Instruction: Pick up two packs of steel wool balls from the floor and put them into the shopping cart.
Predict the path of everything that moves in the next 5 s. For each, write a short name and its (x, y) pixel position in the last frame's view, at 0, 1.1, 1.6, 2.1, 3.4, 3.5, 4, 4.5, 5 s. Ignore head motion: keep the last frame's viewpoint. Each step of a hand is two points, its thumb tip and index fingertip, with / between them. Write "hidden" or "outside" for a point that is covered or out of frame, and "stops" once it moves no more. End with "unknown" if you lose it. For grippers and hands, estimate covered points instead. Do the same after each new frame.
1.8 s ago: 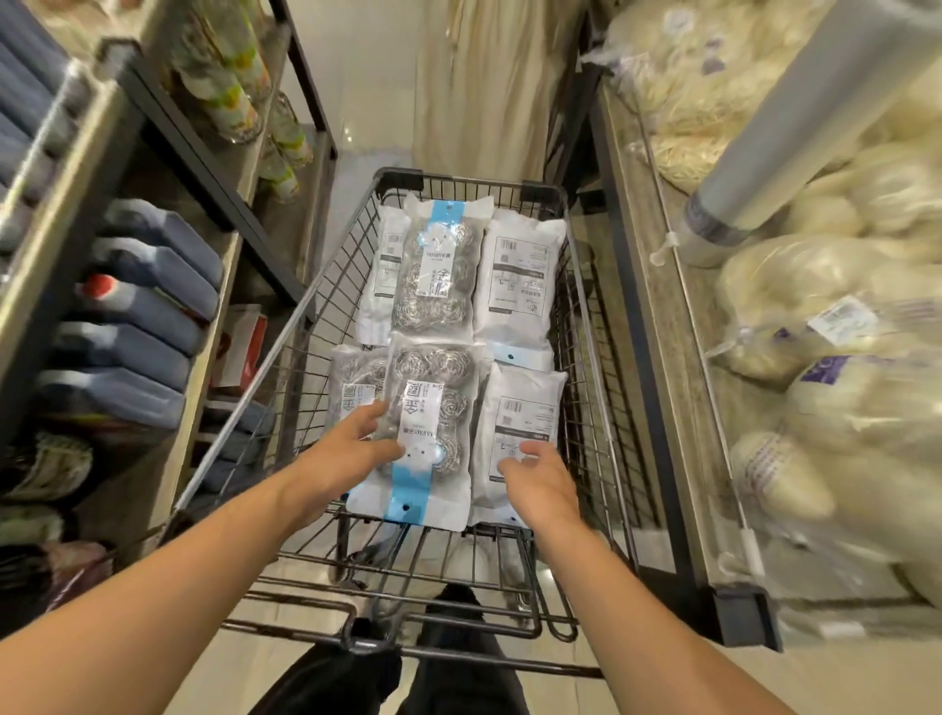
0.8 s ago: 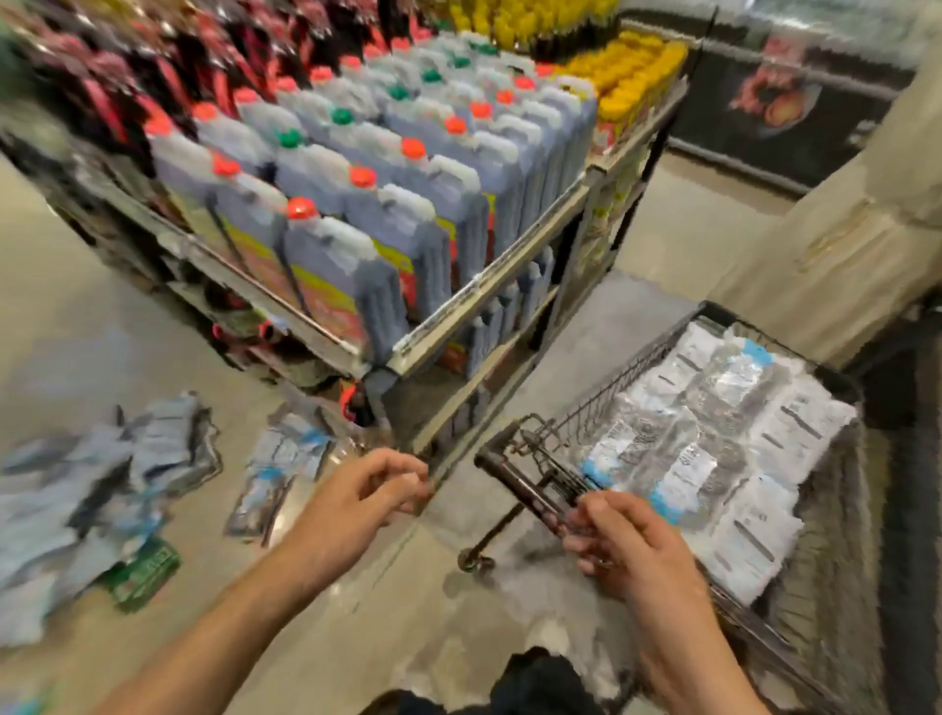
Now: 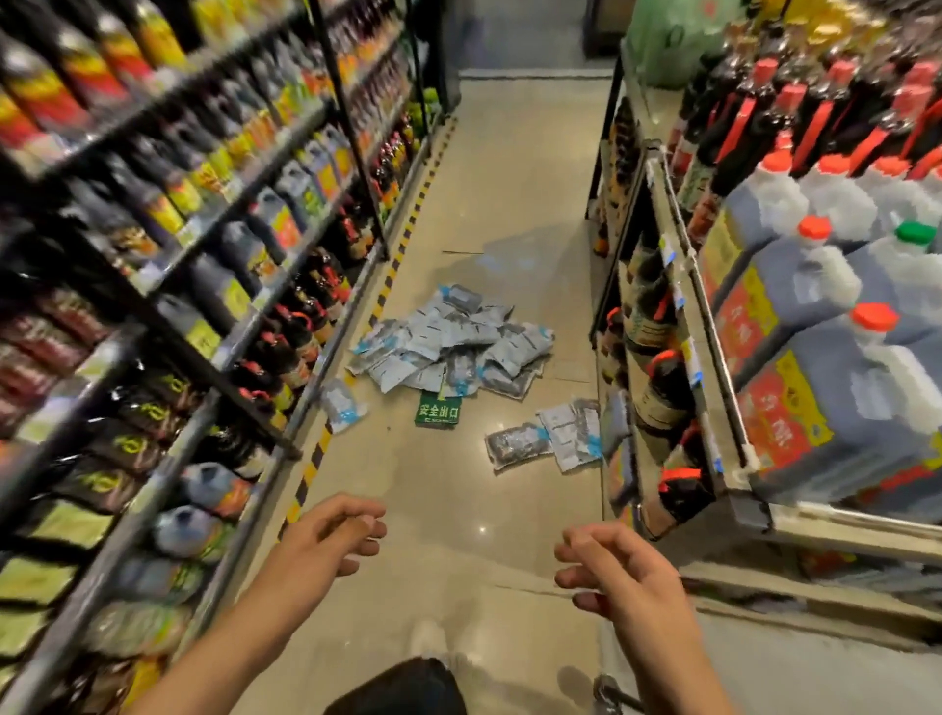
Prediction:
white steel wool pack: (467, 333) (467, 333) (467, 333) (467, 333) (470, 342) (467, 351) (460, 346) (452, 257) (413, 169)
white steel wool pack: (515, 349) (515, 349) (515, 349) (515, 349) (509, 350) (512, 354) (494, 355) (488, 265) (460, 165)
left hand: (365, 517)/(384, 517) (394, 297)/(402, 298) (402, 255)/(409, 257) (408, 224)/(413, 223) (472, 339)/(462, 331) (468, 347)/(457, 344) (459, 344)/(461, 338) (447, 252)/(454, 254) (420, 145)/(415, 168)
right hand: (572, 541)/(564, 546) (521, 331)/(515, 333) (514, 247)/(510, 248) (477, 245)/(473, 244) (510, 348)/(515, 353) (509, 353)/(516, 354) (489, 359)/(499, 355) (480, 273)/(493, 267) (469, 169)/(474, 165)

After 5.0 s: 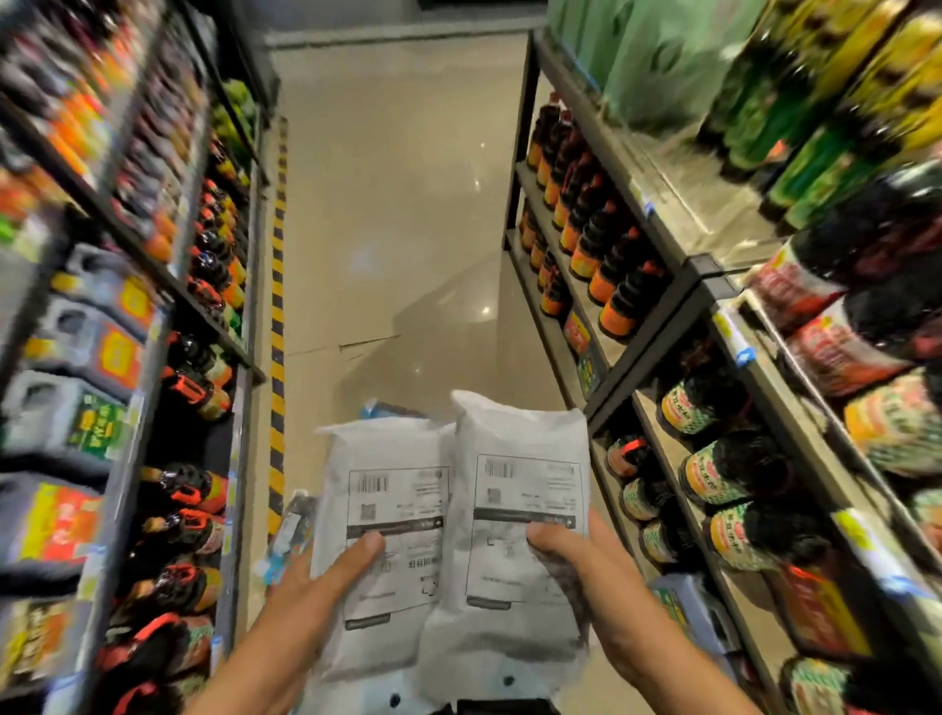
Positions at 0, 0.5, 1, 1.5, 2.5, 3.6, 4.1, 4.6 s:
white steel wool pack: (383, 557) (426, 579) outside hidden hidden hidden hidden hidden
white steel wool pack: (511, 545) (598, 642) outside hidden hidden hidden hidden hidden
left hand: (393, 529)/(373, 521) (444, 543)/(444, 515) outside/(588, 705) unknown
right hand: (531, 541)/(528, 508) (632, 651)/(630, 574) outside unknown

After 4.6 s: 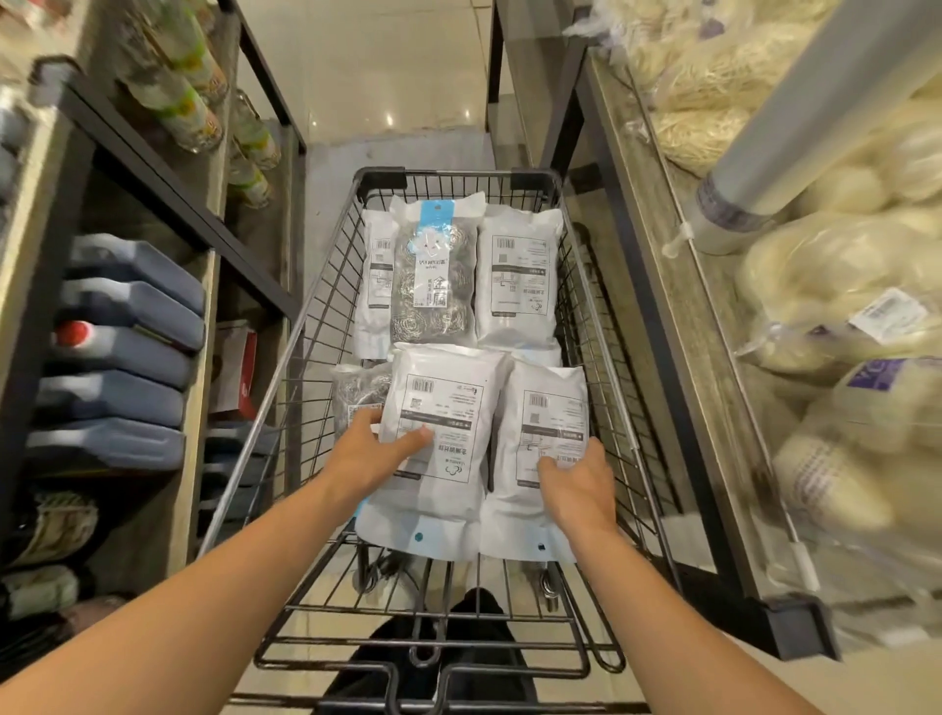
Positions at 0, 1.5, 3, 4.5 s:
white steel wool pack: (537, 457) (537, 431) stops
left hand: (429, 430)/(395, 415) outside outside outside
right hand: (544, 460)/(575, 446) outside outside outside

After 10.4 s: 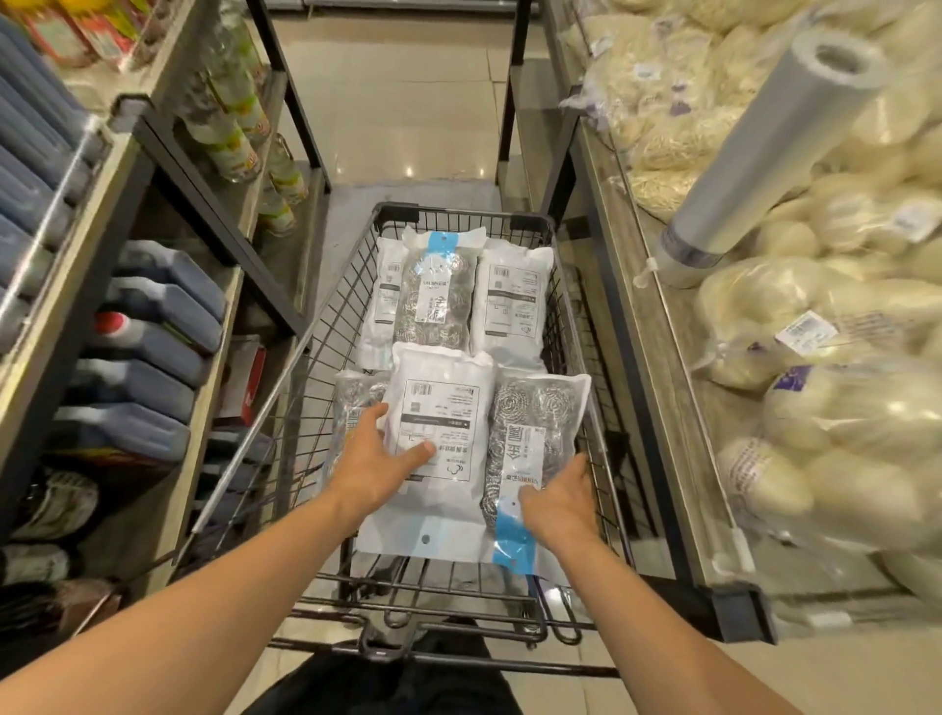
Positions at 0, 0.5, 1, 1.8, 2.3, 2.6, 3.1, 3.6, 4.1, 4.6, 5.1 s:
left hand: (436, 449)/(395, 408) (343, 490)/(349, 480) (99, 606)/(133, 590) outside unknown
right hand: (519, 490)/(577, 458) (512, 504)/(519, 485) (319, 587)/(311, 592) outside outside outside outside unknown

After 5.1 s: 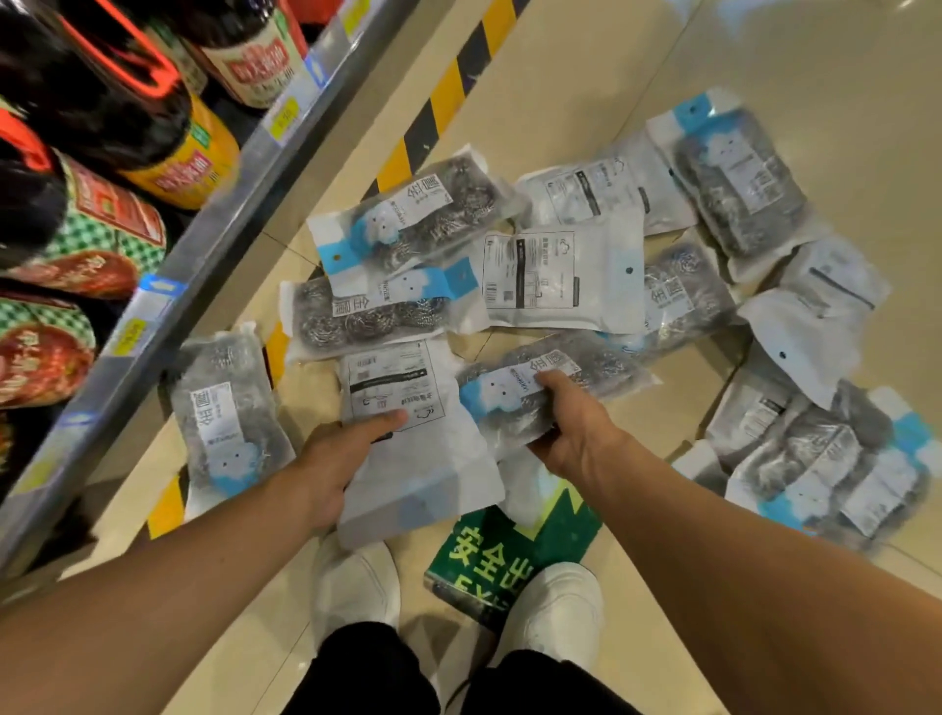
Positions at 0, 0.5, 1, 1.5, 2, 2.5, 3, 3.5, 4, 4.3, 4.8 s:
clear-front steel wool pack: (542, 383) outside hidden hidden hidden hidden hidden hidden hidden hidden hidden

